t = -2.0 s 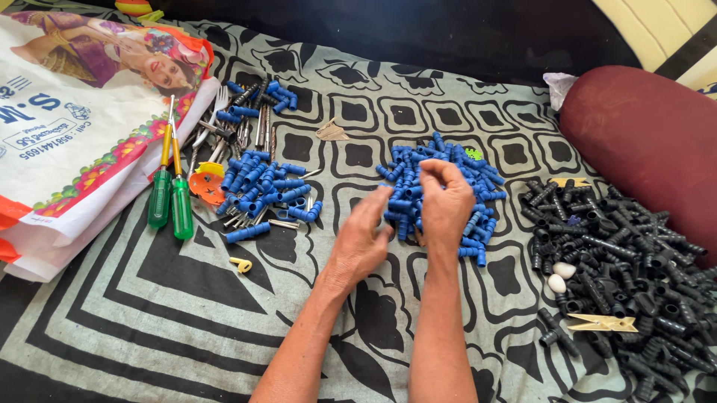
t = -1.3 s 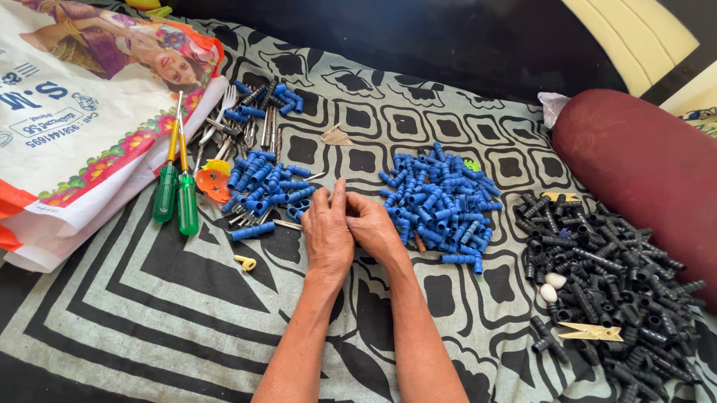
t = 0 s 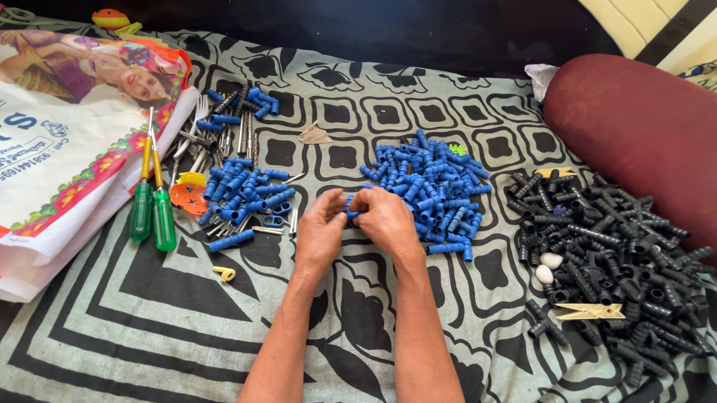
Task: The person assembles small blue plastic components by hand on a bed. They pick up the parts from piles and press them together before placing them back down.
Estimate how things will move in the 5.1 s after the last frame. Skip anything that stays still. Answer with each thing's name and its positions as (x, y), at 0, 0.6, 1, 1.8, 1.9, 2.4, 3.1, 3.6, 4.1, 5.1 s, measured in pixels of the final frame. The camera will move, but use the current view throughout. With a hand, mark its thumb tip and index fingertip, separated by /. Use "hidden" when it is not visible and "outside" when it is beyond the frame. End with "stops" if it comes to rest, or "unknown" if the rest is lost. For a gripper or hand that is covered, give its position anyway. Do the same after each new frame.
blue plastic elbow connector: hidden hidden hidden hidden hidden hidden hidden hidden (299, 209) (305, 180)
left hand: (341, 212)/(338, 190) (375, 228)/(371, 194) (401, 223)/(387, 182) (428, 198)/(402, 173) (428, 200)/(403, 174) (423, 245)/(392, 179) (432, 248)/(396, 178) (295, 189)/(262, 161) (298, 216)/(298, 200) (308, 190)/(307, 169)
right hand: (356, 218)/(354, 207) (408, 175)/(404, 170) (421, 173)/(418, 168) (439, 189)/(441, 178) (439, 188)/(441, 179) (447, 196)/(451, 184) (435, 178)/(438, 171) (316, 210)/(312, 201) (307, 222)/(307, 204) (317, 193)/(312, 185)

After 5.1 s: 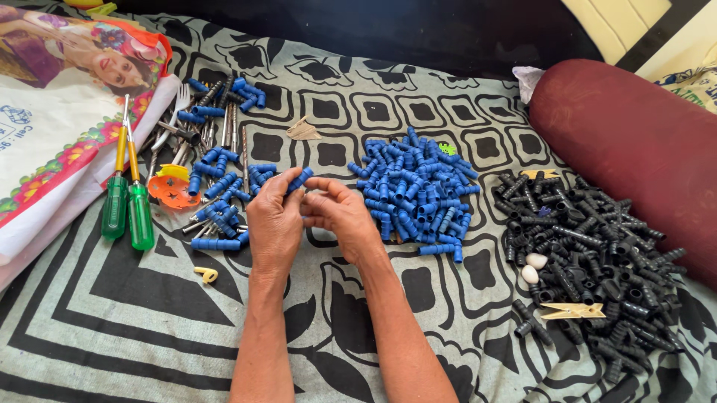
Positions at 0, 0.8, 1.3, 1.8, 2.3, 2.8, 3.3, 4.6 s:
blue plastic elbow connector: (299, 180) (352, 175) hidden hidden hidden hidden hidden hidden
blue ribbed plastic connector: hidden hidden (305, 226) (313, 218) (321, 210) (329, 201) (353, 174) (390, 179)
left hand: (302, 191)/(302, 169) (342, 185)/(340, 168) (387, 227)/(391, 194) (331, 214)/(336, 189) (316, 214)/(319, 182) (322, 199)/(319, 173) (352, 183)/(341, 162) (390, 204)/(385, 179)
right hand: (312, 194)/(304, 185) (364, 189)/(359, 182) (426, 185)/(424, 178) (403, 178)/(401, 169) (327, 222)/(323, 207) (329, 202)/(326, 183) (352, 179)/(355, 161) (398, 172)/(396, 165)

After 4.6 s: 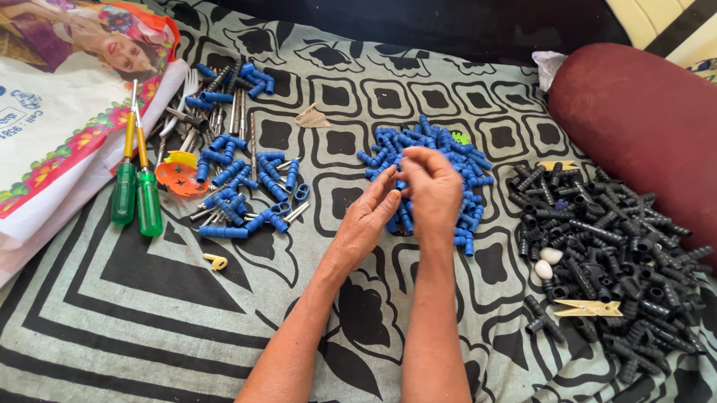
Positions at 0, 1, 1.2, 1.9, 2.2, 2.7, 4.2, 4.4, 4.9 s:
left hand: (398, 194)/(393, 167) (285, 173)/(269, 155) (291, 173)/(276, 156) (312, 179)/(297, 164) (310, 177)/(297, 160) (313, 181)/(301, 164) (305, 176)/(299, 161) (314, 179)/(306, 161) (354, 174)/(349, 152)
right hand: (407, 161)/(405, 153) (274, 216)/(278, 208) (277, 218)/(281, 207) (339, 176)/(344, 163) (311, 195)/(315, 173) (346, 163)/(360, 147) (301, 196)/(299, 173) (311, 189)/(307, 173) (362, 173)/(354, 155)

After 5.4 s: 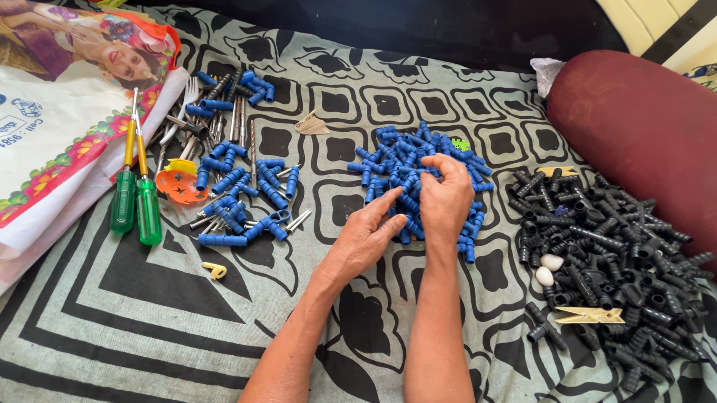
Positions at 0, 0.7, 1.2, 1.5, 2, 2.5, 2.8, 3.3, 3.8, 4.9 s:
blue plastic elbow connector: (267, 226) (267, 226) hidden hidden hidden (365, 186) (401, 183) hidden hidden hidden
left hand: (405, 220)/(399, 189) (336, 200)/(337, 184) (275, 191)/(278, 182) (267, 189)/(269, 181) (297, 182)/(298, 175) (364, 195)/(363, 178) (391, 214)/(392, 178) (389, 225)/(389, 188) (301, 180)/(300, 161) (280, 180)/(279, 188)
right hand: (428, 172)/(428, 158) (336, 186)/(333, 178) (287, 205)/(280, 184) (258, 229)/(263, 205) (303, 190)/(302, 183) (376, 173)/(373, 165) (415, 168)/(417, 159) (431, 163)/(432, 155) (310, 194)/(302, 184) (265, 220)/(268, 217)

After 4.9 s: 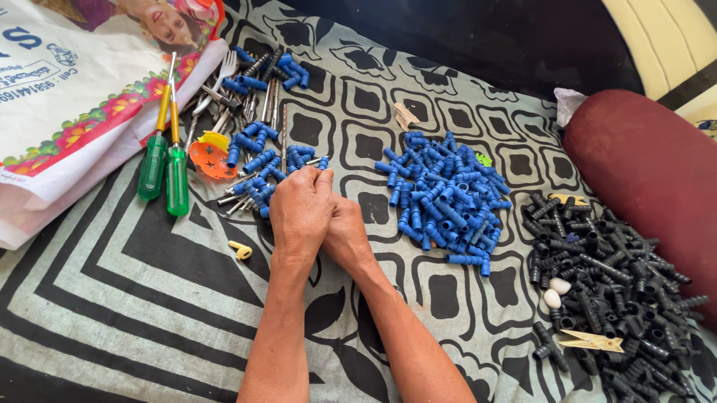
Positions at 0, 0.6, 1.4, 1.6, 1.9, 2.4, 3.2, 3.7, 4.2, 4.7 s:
long straight blue connector: hidden hidden (373, 179) (385, 180) (410, 173) (441, 182) (441, 182) (441, 182) (441, 182) hidden
blue ribbed plastic connector: (323, 163) (323, 163) (323, 163) (323, 163) (323, 163) (323, 163) (331, 168) (336, 170) (366, 160) (422, 156)
left hand: (327, 171)/(321, 179) (344, 170)/(343, 166) (394, 184)/(391, 174) (400, 185)/(399, 175) (417, 182)/(415, 166) (407, 179)/(394, 160) (332, 174)/(329, 152) (329, 174)/(331, 164) (372, 166)/(363, 155) (420, 174)/(417, 154)
right hand: (304, 209)/(305, 206) (342, 185)/(338, 173) (409, 185)/(403, 175) (423, 188)/(412, 176) (449, 181)/(443, 170) (490, 174)/(490, 163) (349, 193)/(344, 179) (339, 188)/(340, 167) (355, 172)/(369, 145) (419, 170)/(430, 144)

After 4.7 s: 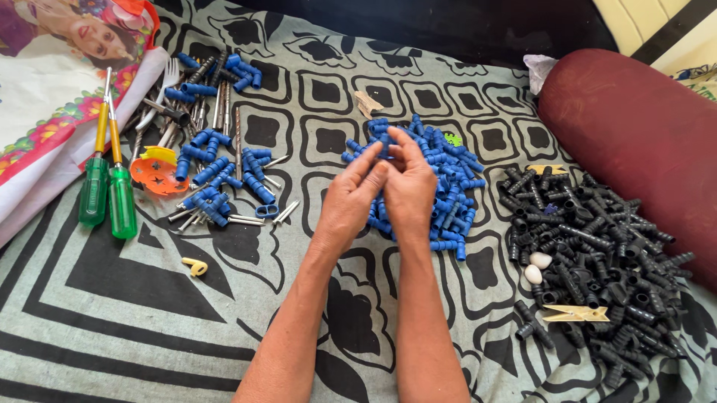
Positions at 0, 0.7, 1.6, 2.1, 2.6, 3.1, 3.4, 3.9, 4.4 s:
left hand: (381, 166)/(377, 143) (402, 168)/(400, 146) (372, 157)/(363, 149) (315, 154)/(304, 145) (278, 160)/(266, 148) (307, 147)/(316, 147) (364, 160)/(362, 144) (391, 162)/(393, 146) (382, 161)/(388, 146)
right hand: (383, 161)/(391, 131) (441, 151)/(447, 137) (407, 158)/(403, 149) (308, 179)/(301, 171) (264, 219)/(264, 202) (295, 183)/(301, 168) (365, 166)/(362, 153) (424, 156)/(423, 144) (391, 155)/(387, 148)

